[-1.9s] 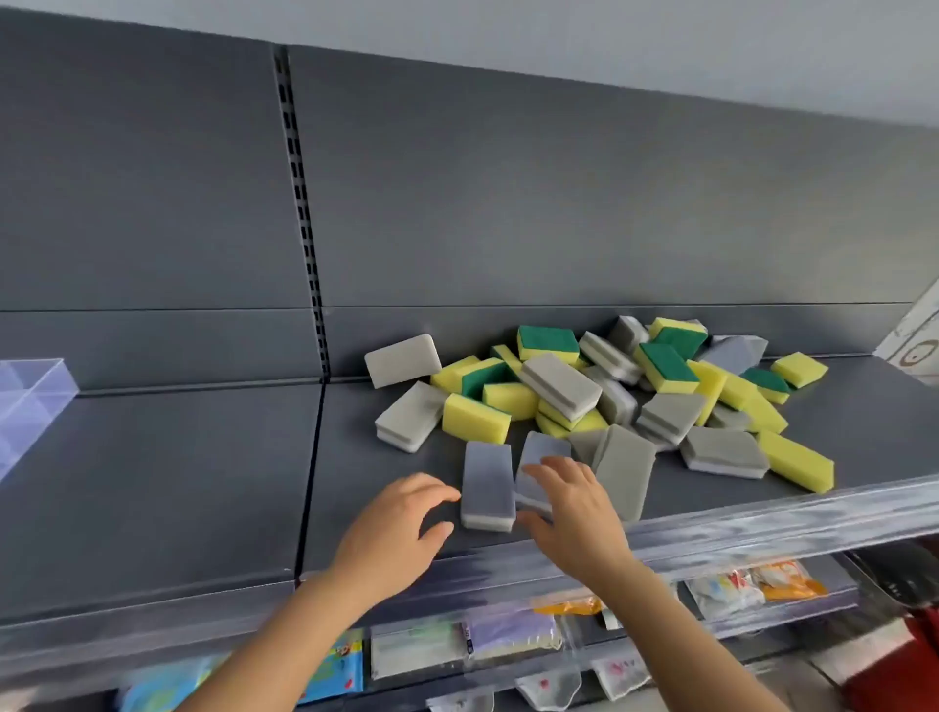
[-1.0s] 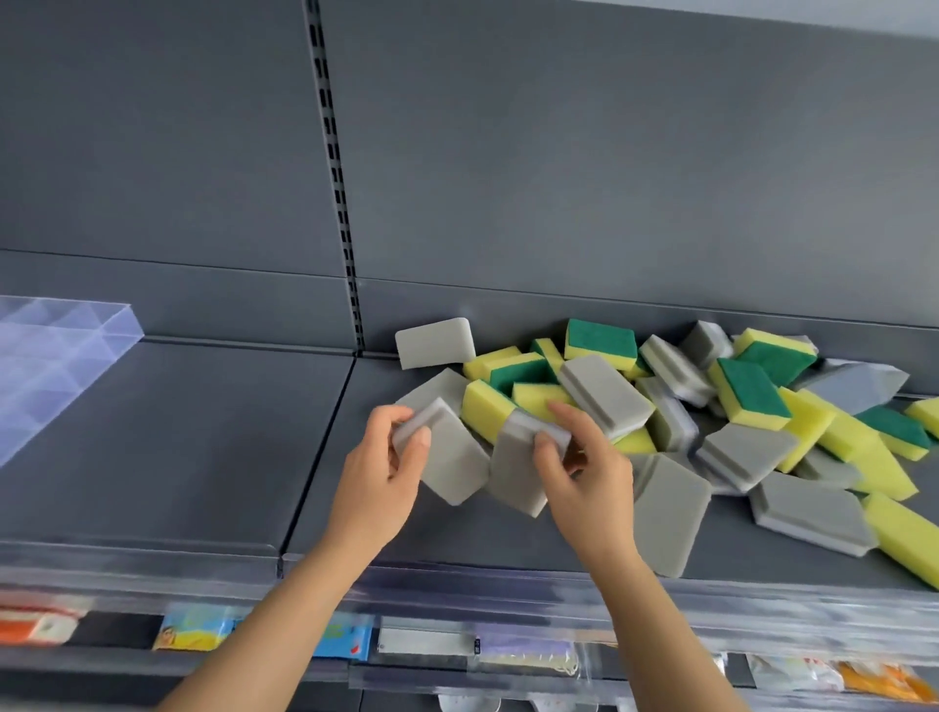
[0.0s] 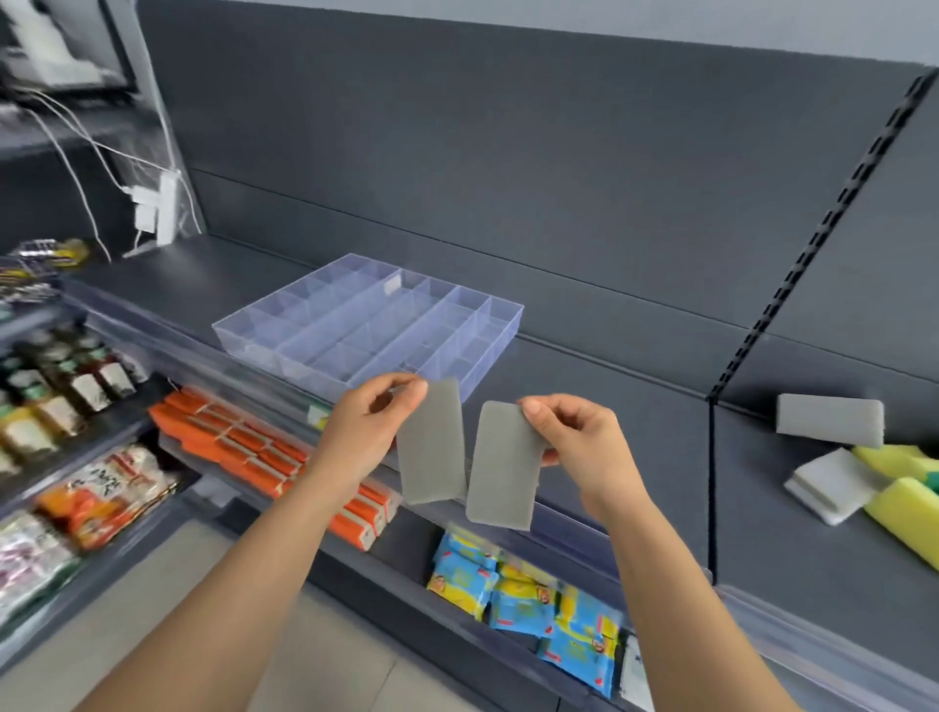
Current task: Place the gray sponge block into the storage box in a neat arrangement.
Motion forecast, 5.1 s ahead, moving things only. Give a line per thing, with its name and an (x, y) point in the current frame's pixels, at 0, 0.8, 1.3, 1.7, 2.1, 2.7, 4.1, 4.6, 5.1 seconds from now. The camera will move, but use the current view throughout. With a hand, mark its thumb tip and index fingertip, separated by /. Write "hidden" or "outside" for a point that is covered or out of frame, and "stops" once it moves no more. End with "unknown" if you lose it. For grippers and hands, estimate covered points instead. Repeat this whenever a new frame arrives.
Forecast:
gray sponge: (431, 440) (314, 294) (319, 235) (341, 230) (343, 236) (353, 255) hidden hidden hidden
gray sponge: (505, 464) (358, 309) (359, 236) (365, 241) (372, 254) (372, 259) stops
left hand: (421, 379)/(425, 382) (315, 261)/(319, 256) (321, 227)/(316, 214) (341, 225)/(345, 211) (345, 229)/(349, 219) (348, 249)/(357, 237) (534, 400)/(550, 384) (702, 461)/(720, 447) (797, 439)/(833, 399)
right hand: (526, 402)/(515, 410) (371, 280)/(372, 274) (380, 228)/(375, 217) (383, 239)/(376, 227) (389, 249)/(384, 243) (388, 254)/(387, 254) (599, 476)/(627, 460) (768, 544)/(799, 524) (819, 517)/(825, 459)

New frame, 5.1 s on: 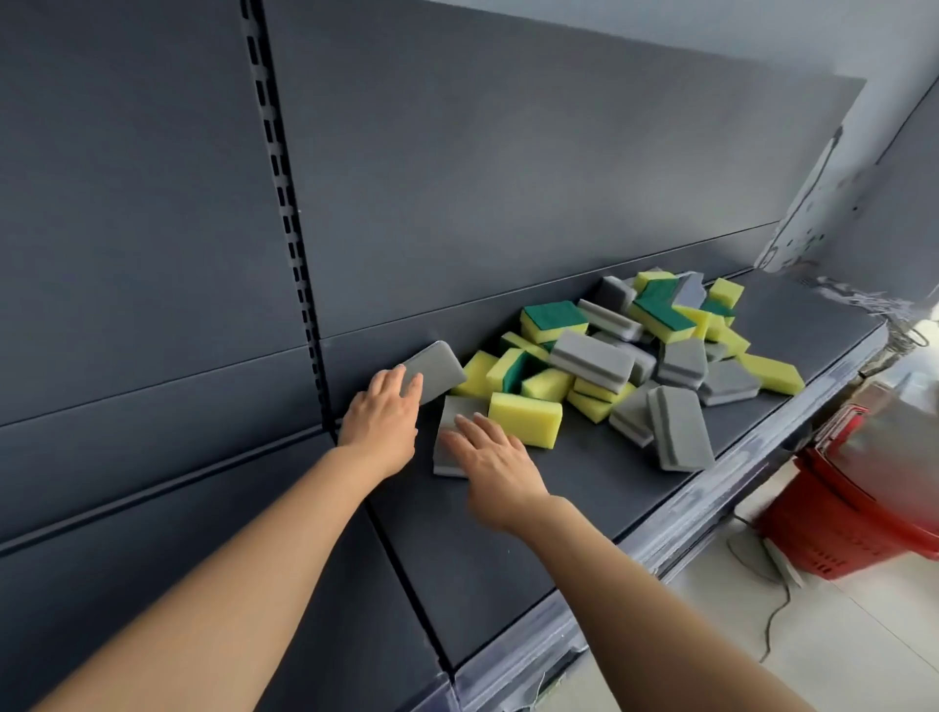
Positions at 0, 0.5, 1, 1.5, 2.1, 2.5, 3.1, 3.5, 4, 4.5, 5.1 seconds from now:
gray sponge: (431, 371) (410, 414) (368, 460) (298, 566) outside outside outside outside outside outside outside
gray sponge: (455, 433) (456, 481) (438, 437) (388, 506) outside outside outside outside outside outside outside
left hand: (415, 421)/(414, 365) (425, 438)/(378, 380) (396, 496)/(367, 472) (292, 543)/(224, 504) outside unknown
right hand: (471, 484)/(443, 426) (479, 481)/(438, 441) (428, 475)/(452, 426) (370, 473)/(367, 423) outside outside outside outside outside outside outside

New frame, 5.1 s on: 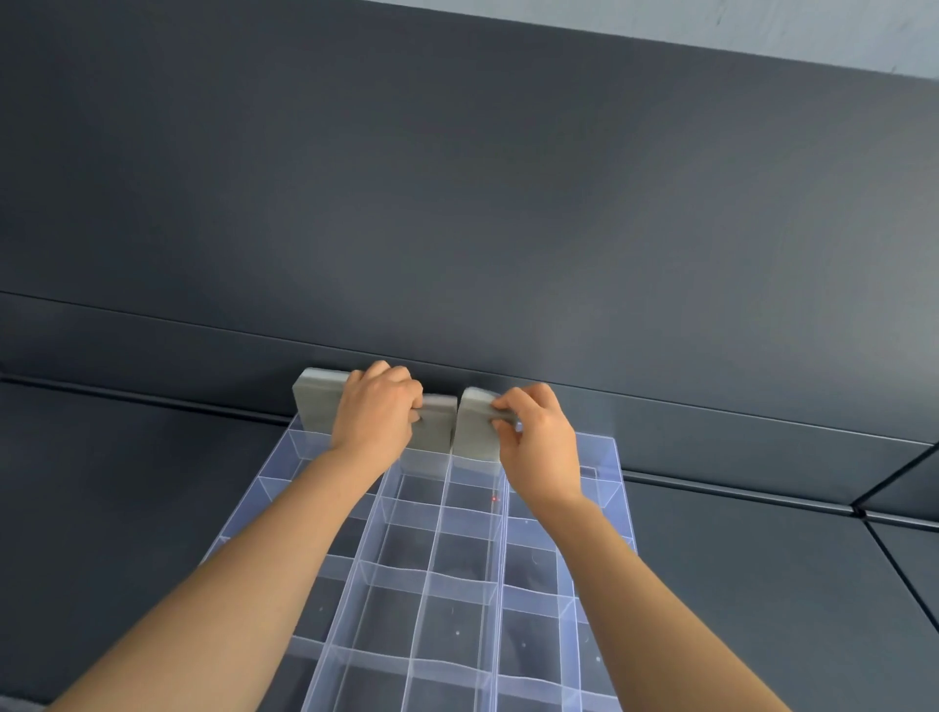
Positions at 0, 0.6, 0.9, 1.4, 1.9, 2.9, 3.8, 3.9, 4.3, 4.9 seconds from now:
left hand: (412, 404)/(415, 406) (411, 401)/(417, 402) (414, 400)/(419, 403) (414, 413)/(417, 399) (517, 465)/(526, 435) outside outside outside outside outside
right hand: (508, 421)/(496, 409) (507, 427)/(498, 421) (501, 426)/(495, 423) (498, 438)/(505, 402) (609, 520)/(621, 482) outside outside outside outside outside

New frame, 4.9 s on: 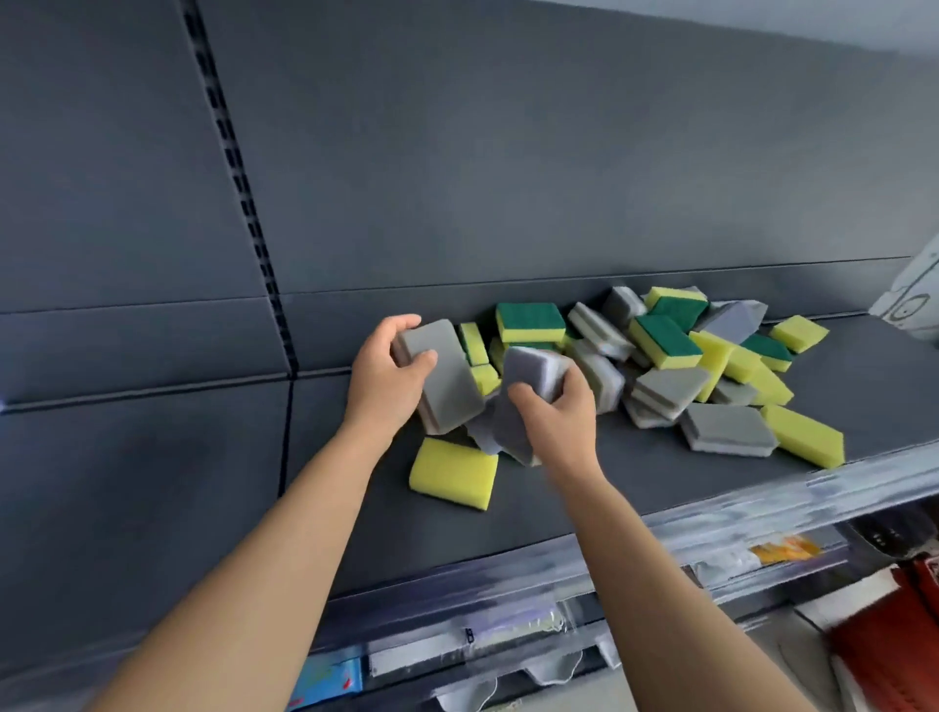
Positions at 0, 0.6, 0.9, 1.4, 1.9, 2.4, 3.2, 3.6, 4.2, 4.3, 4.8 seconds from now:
gray sponge: (442, 376) (157, 440) outside outside outside outside outside outside outside outside outside
gray sponge: (528, 396) (277, 422) (93, 439) outside outside outside outside outside outside outside outside
left hand: (427, 351)/(421, 319) (138, 416)/(120, 374) outside outside outside outside outside outside outside outside outside
right hand: (517, 388)/(529, 364) (223, 399)/(248, 347) outside/(75, 357) outside outside outside outside outside outside outside outside

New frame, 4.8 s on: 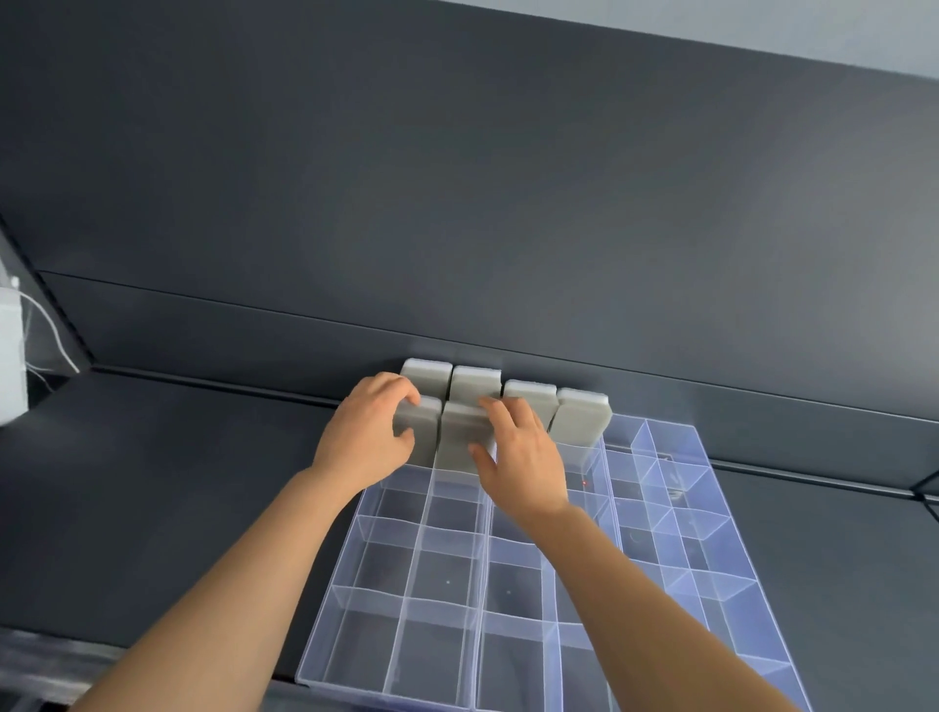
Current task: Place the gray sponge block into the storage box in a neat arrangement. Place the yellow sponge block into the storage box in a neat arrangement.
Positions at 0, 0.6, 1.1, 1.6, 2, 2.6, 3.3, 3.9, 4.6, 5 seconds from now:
yellow sponge with green pad: outside outside outside outside outside outside outside outside (748, 455) (675, 409)
yellow sponge with green pad: outside outside outside outside outside outside outside outside (785, 461) (703, 420)
left hand: (409, 426)/(415, 403) (556, 484)/(563, 455) (845, 610)/(844, 575) outside outside outside outside outside (742, 454)/(746, 414) (669, 399)/(672, 371)
right hand: (475, 441)/(481, 399) (648, 511)/(660, 465) outside outside outside outside outside outside (823, 460)/(842, 435) (735, 417)/(741, 393)

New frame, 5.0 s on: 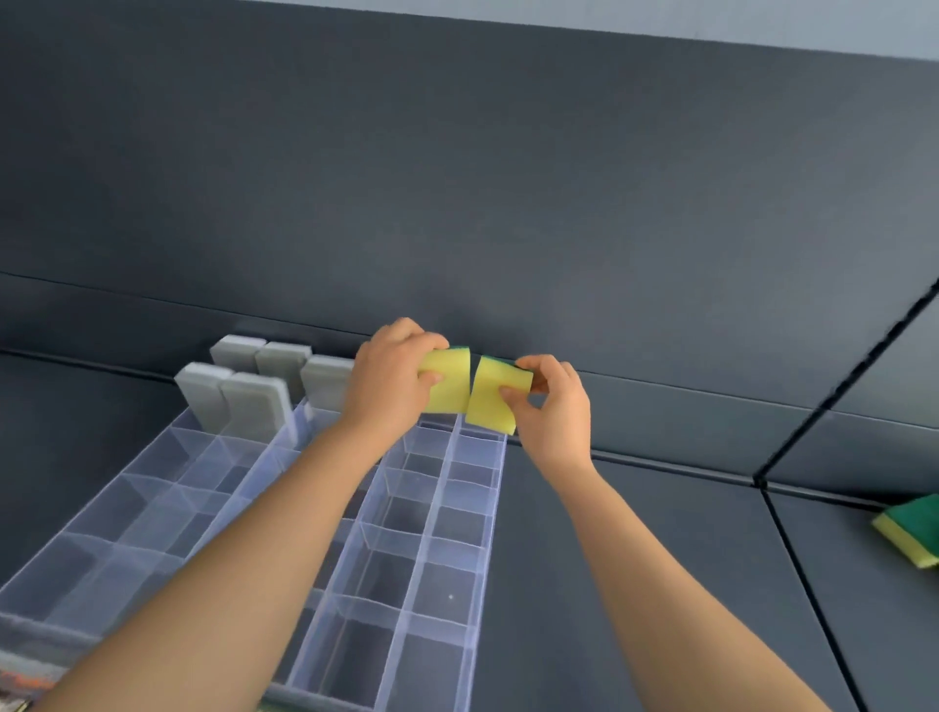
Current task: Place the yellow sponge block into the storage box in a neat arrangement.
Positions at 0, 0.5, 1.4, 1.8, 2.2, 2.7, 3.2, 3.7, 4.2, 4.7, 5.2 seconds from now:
yellow sponge with green pad: (446, 380) (443, 407) (443, 408) (444, 407) (433, 403) stops
yellow sponge with green pad: (497, 395) (485, 412) (481, 415) (483, 415) (473, 403) stops
yellow sponge with green pad: outside outside outside outside outside outside outside outside outside outside (685, 690)
yellow sponge with green pad: outside outside outside outside outside outside outside outside outside outside (776, 661)
left hand: (435, 370)/(442, 342) (434, 387)/(443, 370) (418, 386)/(438, 381) (405, 399)/(428, 391) (520, 415)/(532, 415) (746, 536)/(754, 520) outside outside outside outside (669, 648)/(695, 618)
right hand: (507, 389)/(514, 365) (491, 402)/(498, 381) (497, 406)/(498, 398) (496, 410)/(503, 387) (598, 466)/(605, 445) (893, 626)/(904, 587) outside outside outside outside (778, 645)/(815, 596)

